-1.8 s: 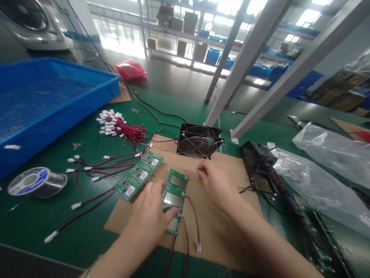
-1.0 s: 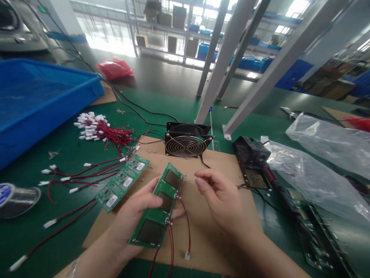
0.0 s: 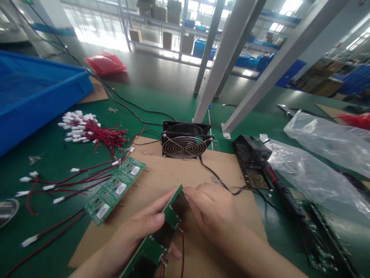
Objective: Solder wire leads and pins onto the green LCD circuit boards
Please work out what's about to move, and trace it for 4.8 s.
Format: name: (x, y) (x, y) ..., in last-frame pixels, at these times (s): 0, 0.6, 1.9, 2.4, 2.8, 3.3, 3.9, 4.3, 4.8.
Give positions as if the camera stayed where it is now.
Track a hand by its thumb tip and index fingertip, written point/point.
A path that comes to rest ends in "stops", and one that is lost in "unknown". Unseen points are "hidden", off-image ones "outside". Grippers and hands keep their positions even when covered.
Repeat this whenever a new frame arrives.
green three-LCD circuit board with wire leads: (159, 236) (153, 229) (150, 203) (154, 209) (155, 209) (159, 207) (156, 209) stops
small metal spring pin: hidden (186, 188) (191, 168) (164, 187) (164, 192) hidden hidden hidden hidden
left hand: (168, 212)/(181, 192) (161, 206)/(170, 184) (150, 190)/(159, 184) (156, 196)/(166, 189) (159, 197)/(169, 186) (161, 210)/(163, 193) (161, 199)/(163, 189) (159, 197)/(166, 190) (159, 197)/(164, 189)
right hand: (189, 196)/(183, 197) (193, 176)/(186, 177) (194, 171)/(189, 171) (176, 197)/(163, 192) (173, 201)/(163, 197) (169, 207)/(161, 205) (216, 179)/(212, 182) (223, 191)/(214, 192) (208, 180)/(210, 182)

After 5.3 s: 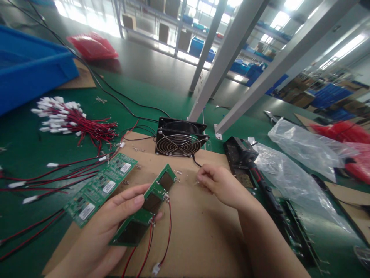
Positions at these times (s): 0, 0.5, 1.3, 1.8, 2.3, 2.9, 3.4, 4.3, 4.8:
green three-LCD circuit board with wire leads: (146, 206) (145, 206) (138, 199) (140, 204) (134, 197) (131, 195) (130, 194) (125, 195) (126, 194)
small metal spring pin: hidden hidden (148, 149) (147, 153) (139, 146) (133, 144) (130, 143) (123, 142) (124, 141)
small metal spring pin: hidden hidden (136, 179) (133, 188) (128, 181) (122, 177) (120, 177) (113, 176) (114, 176)
small metal spring pin: (198, 182) (195, 178) (173, 188) (168, 194) (166, 191) (165, 190) (170, 188) (167, 187) (167, 188)
left hand: (150, 192)/(156, 185) (149, 191)/(156, 185) (128, 190)/(151, 177) (126, 196)/(151, 183) (118, 190)/(141, 173) (118, 188)/(133, 172) (115, 188)/(131, 171) (112, 185)/(124, 172) (112, 186)/(119, 171)
right hand: (200, 177)/(200, 182) (198, 178)/(197, 178) (177, 188)/(176, 186) (165, 194)/(168, 198) (163, 194)/(169, 191) (168, 192)/(168, 189) (168, 191)/(171, 187) (167, 192)/(170, 189) (171, 191)/(175, 189)

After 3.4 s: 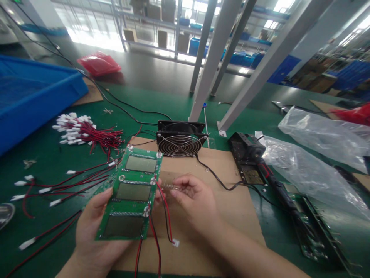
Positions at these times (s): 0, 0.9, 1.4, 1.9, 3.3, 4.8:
left hand: (119, 188)/(131, 172) (117, 186)/(126, 174) (116, 187)/(119, 172) (114, 189)/(120, 173) (116, 186)/(129, 169) (125, 191)/(134, 176)
right hand: (170, 190)/(173, 186) (169, 191)/(172, 188) (172, 190)/(177, 188) (173, 186)/(174, 186) (177, 181)/(177, 180) (174, 191)/(179, 187)

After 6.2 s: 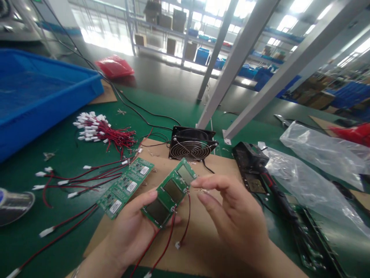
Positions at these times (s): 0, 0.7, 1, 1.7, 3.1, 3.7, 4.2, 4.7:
green three-LCD circuit board with wire leads: (171, 193) (173, 189) (170, 187) (180, 201) (175, 197) (175, 202) (173, 197) (175, 204)
small metal spring pin: (202, 190) (174, 206) (174, 210) (176, 222) hidden (170, 209) hidden hidden
left hand: (161, 191)/(173, 187) (160, 187)/(167, 186) (154, 186)/(165, 180) (163, 193)/(172, 195) (165, 219)/(167, 204) (160, 208)/(170, 198) (165, 222)/(172, 206) (169, 234)/(176, 218)
right hand: (202, 190)/(200, 187) (184, 207)/(175, 207) (161, 267)/(166, 277) (182, 240)/(172, 228) (174, 217)/(164, 215) (173, 216)/(165, 213) (171, 218)/(164, 214) (179, 222)/(173, 221)

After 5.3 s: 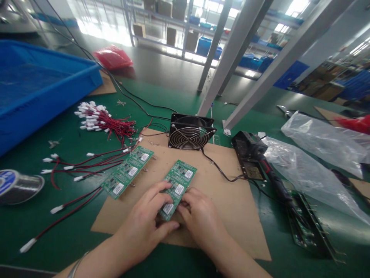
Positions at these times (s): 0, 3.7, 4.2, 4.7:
black and red soldering iron: (275, 180) (184, 239) (209, 221) (257, 188)
strand of solder wire: hidden outside (195, 258) hidden
right hand: (179, 204)/(174, 206) outside/(161, 275) outside/(191, 262) (248, 217)/(249, 193)

